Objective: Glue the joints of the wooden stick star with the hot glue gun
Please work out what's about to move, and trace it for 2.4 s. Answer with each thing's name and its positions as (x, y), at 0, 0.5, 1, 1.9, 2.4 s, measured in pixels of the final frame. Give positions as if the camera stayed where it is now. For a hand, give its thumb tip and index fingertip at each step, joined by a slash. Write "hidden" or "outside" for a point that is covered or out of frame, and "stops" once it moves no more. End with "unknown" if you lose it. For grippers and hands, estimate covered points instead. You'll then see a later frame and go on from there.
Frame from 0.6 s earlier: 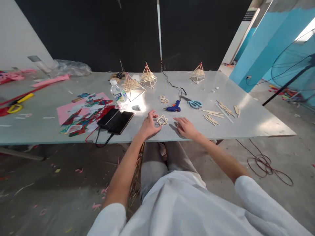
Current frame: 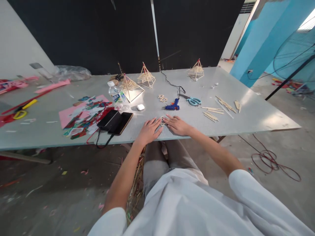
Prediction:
left hand: (162, 128)/(163, 121) (161, 128)/(163, 120) (153, 128)/(153, 115) (156, 124)/(155, 120) (127, 125)/(116, 124)
right hand: (169, 126)/(162, 121) (168, 126)/(161, 121) (165, 126)/(161, 128) (166, 122)/(167, 121) (179, 117)/(175, 118)

